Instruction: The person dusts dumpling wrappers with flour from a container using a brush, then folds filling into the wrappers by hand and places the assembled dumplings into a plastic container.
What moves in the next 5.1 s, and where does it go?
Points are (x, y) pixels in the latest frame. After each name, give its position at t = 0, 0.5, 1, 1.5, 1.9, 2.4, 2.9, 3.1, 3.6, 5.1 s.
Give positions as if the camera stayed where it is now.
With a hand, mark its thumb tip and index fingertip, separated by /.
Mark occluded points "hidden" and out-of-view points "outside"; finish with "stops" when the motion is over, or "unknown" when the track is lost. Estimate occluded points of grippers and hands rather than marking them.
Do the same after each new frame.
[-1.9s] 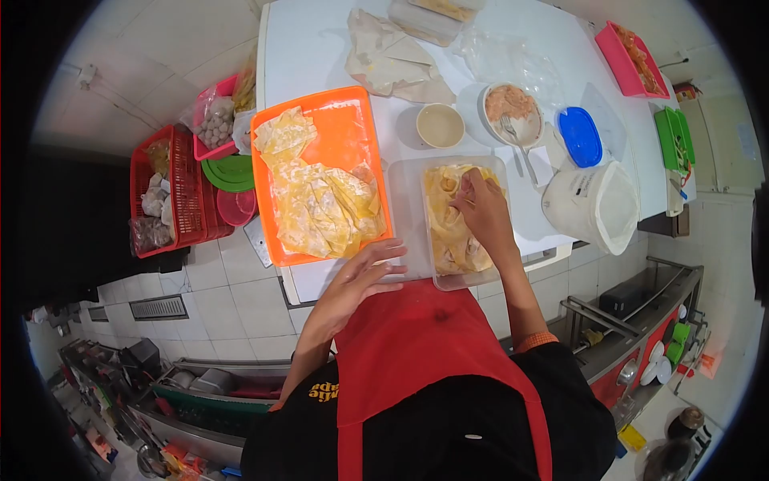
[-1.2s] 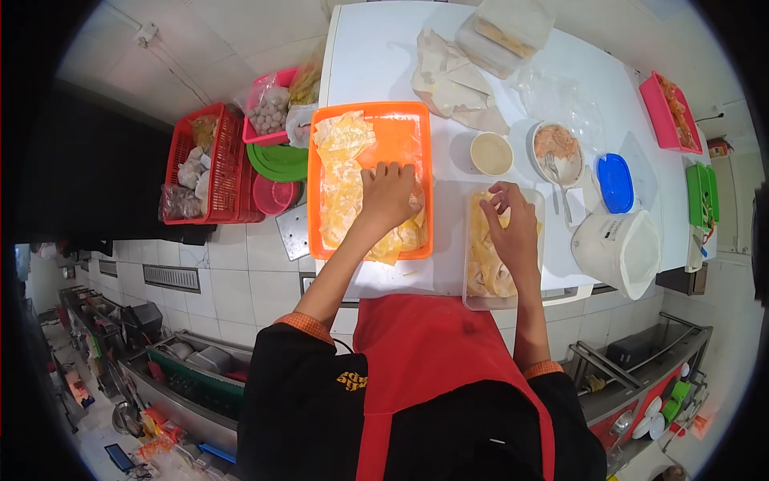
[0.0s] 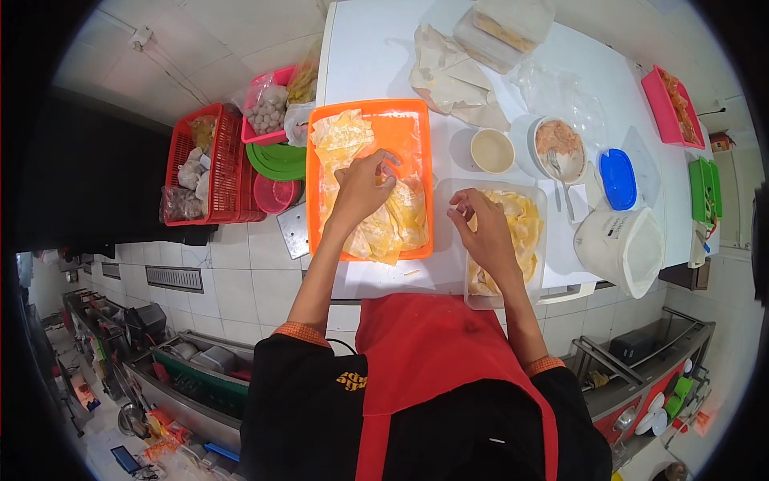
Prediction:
yellow dumpling wrapper: hidden (406, 202) (401, 200) (393, 200) (416, 184) (433, 195) (446, 177) (457, 174) (470, 181) (468, 212)
left hand: (397, 180)/(394, 167) (400, 180)/(396, 176) (388, 197)/(389, 188) (384, 192)/(384, 169) (376, 149)/(369, 127) (419, 175)/(451, 165) (461, 170)/(462, 164) (472, 164)/(472, 160) (487, 174)/(485, 166) (477, 209)/(471, 198)
right hand: (452, 211)/(456, 203) (452, 211)/(455, 205) (421, 199)/(424, 154) (405, 209)/(407, 154) (426, 179)/(428, 123) (459, 192)/(457, 145) (518, 181)/(502, 160) (520, 183)/(498, 155) (518, 175)/(488, 152) (479, 207)/(496, 170)

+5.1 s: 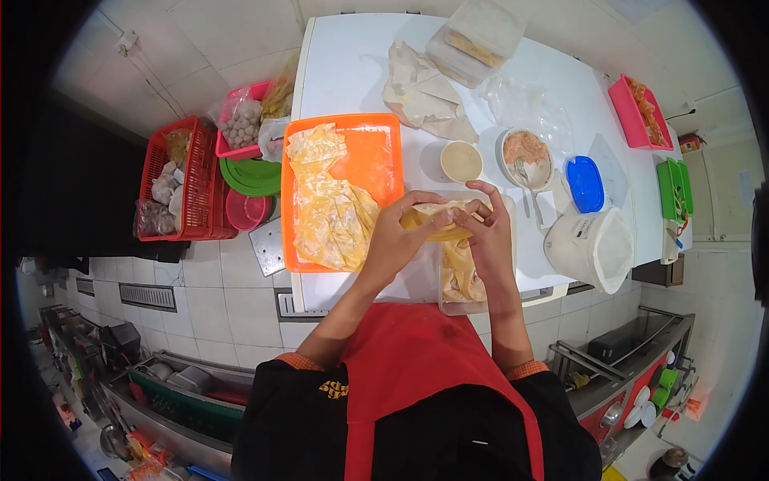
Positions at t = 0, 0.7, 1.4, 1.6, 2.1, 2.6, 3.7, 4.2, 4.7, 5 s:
yellow dumpling wrapper: (440, 219) (445, 236) (469, 286) (460, 272) (460, 263) stops
yellow dumpling wrapper: hidden hidden hidden hidden (329, 230) (327, 233) (423, 224) (431, 187) (438, 174) (447, 187)
left hand: (449, 215)/(442, 206) (461, 256)/(440, 214) (465, 301)/(463, 277) (435, 286)/(449, 263) (399, 238)/(396, 221) (338, 240)/(318, 229) (423, 227)/(430, 189) (434, 176)/(433, 169) (451, 170)/(448, 164) (461, 182)/(458, 178)
right hand: (451, 214)/(465, 178) (458, 230)/(476, 214) (486, 265)/(499, 256) (471, 248)/(478, 239) (473, 243)/(486, 229) (455, 238)/(464, 228) (448, 213)/(455, 175) (479, 187)/(474, 169) (489, 182)/(462, 155) (488, 180)/(463, 155)

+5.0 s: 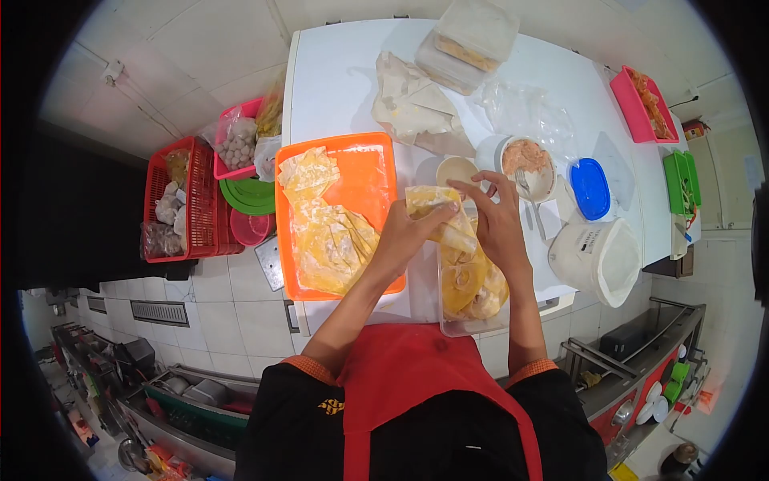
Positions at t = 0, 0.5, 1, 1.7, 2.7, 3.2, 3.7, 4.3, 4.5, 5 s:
yellow dumpling wrapper: (441, 215) (445, 227) (441, 234) (442, 241) (482, 313) (461, 299) (463, 293) stops
yellow dumpling wrapper: hidden hidden hidden hidden hidden hidden (333, 257) (347, 252) (419, 230) (428, 216)
left hand: (455, 210)/(453, 203) (446, 209)/(452, 197) (453, 230)/(446, 213) (449, 253)/(449, 229) (472, 340)/(474, 315) (444, 317)/(453, 307) (356, 257)/(346, 249) (342, 248)/(341, 244) (404, 246)/(405, 233) (429, 201)/(437, 197)
right hand: (485, 202)/(457, 180) (477, 215)/(497, 189) (466, 234)/(488, 204) (455, 233)/(484, 225) (495, 294)/(516, 278) (469, 283)/(480, 271) (484, 274)/(500, 262) (421, 263)/(431, 233) (440, 231)/(452, 193) (475, 190)/(470, 176)

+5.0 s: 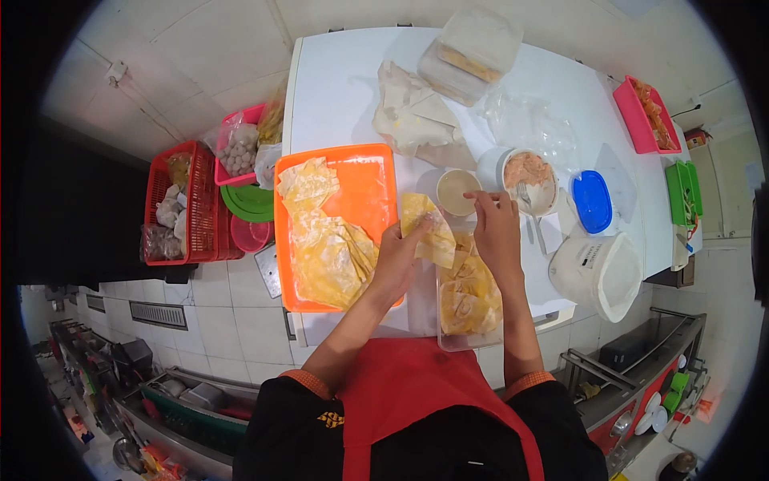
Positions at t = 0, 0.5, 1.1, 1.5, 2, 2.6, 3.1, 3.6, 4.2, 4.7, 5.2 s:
yellow dumpling wrapper: (428, 230) (436, 221) (442, 242) (430, 217) (436, 237) (444, 249) (445, 256) (422, 241) (422, 230) stops
left hand: (429, 215)/(437, 210) (444, 208)/(447, 209) (449, 230)/(452, 227) (437, 217)/(440, 208) (442, 234)/(444, 229) (440, 264)/(438, 242) (440, 252)/(440, 238) (417, 227)/(425, 216) (428, 229)/(430, 212) (440, 239)/(438, 217) (434, 233)/(436, 220)
right hand: (476, 204)/(471, 189) (488, 217)/(457, 194) (487, 233)/(458, 210) (452, 233)/(457, 202) (466, 237)/(488, 218) (452, 247)/(471, 217) (458, 253)/(475, 211) (467, 245)/(469, 221) (491, 225)/(467, 200) (480, 230)/(448, 223) (447, 246)/(469, 202)

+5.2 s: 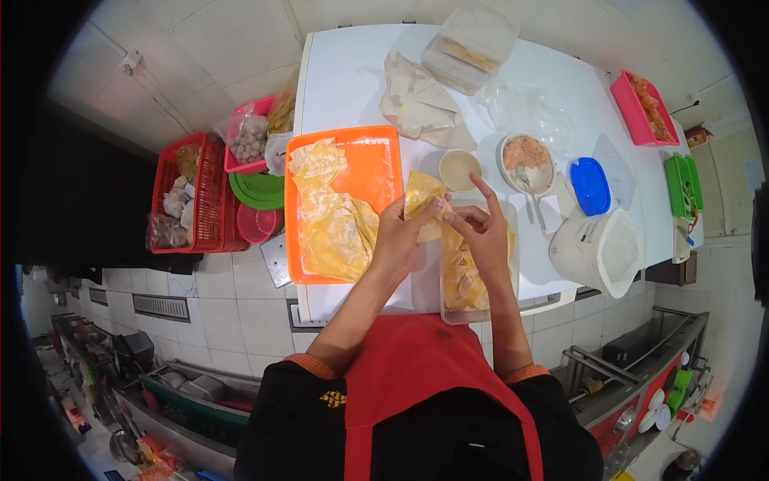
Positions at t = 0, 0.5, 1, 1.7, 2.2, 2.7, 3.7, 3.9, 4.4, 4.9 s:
yellow dumpling wrapper: (428, 203) (427, 210) (437, 219) (438, 229) (443, 222) (456, 233) (465, 282) stops
yellow dumpling wrapper: hidden hidden hidden hidden hidden hidden (336, 236) (329, 242) (349, 226) (440, 228)
left hand: (436, 199)/(439, 189) (425, 196)/(433, 189) (443, 210)/(444, 202) (440, 229)/(427, 214) (452, 235)/(441, 211) (449, 219)/(451, 219) (376, 253)/(384, 253) (332, 241)/(333, 237) (351, 234)/(344, 230) (436, 215)/(433, 196)
right hand: (449, 212)/(469, 174) (450, 213)/(471, 174) (470, 209)/(492, 184) (449, 226)/(467, 177) (457, 219)/(473, 182) (469, 225)/(485, 192) (508, 256)/(519, 240) (494, 264)/(503, 245) (449, 265)/(458, 246) (451, 219)/(457, 175)

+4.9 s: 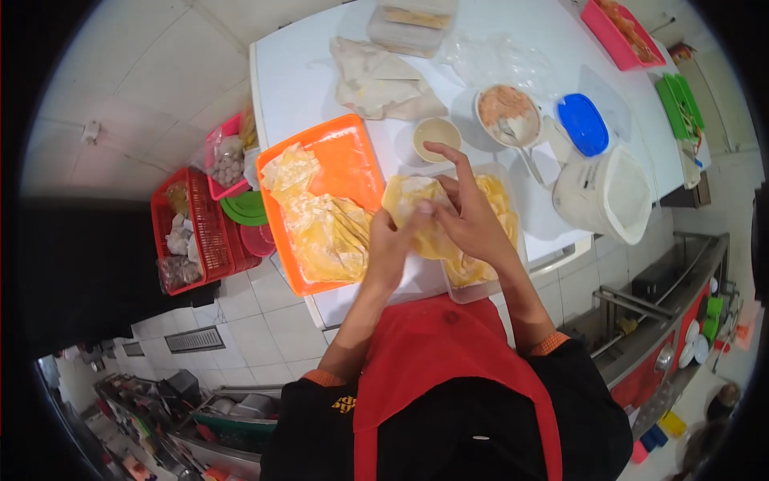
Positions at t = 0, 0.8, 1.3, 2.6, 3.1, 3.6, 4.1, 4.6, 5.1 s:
yellow dumpling wrapper: (419, 214) (408, 175) (406, 178) (407, 215) (446, 227) (496, 266) (493, 252) (463, 267) (463, 267)
left hand: (413, 200)/(407, 179) (419, 172)/(418, 165) (413, 165)/(416, 159) (419, 208)/(399, 179) (451, 224)/(435, 193) (484, 285)/(493, 254) (485, 267)/(498, 248) (344, 235)/(323, 225) (337, 255)/(323, 242)
right hand: (430, 200)/(426, 151) (463, 159)/(431, 149) (442, 174)/(434, 138) (428, 193)/(440, 168) (466, 206)/(481, 178) (518, 241)/(522, 222) (510, 234)/(513, 216) (492, 225)/(501, 208) (444, 234)/(446, 217)

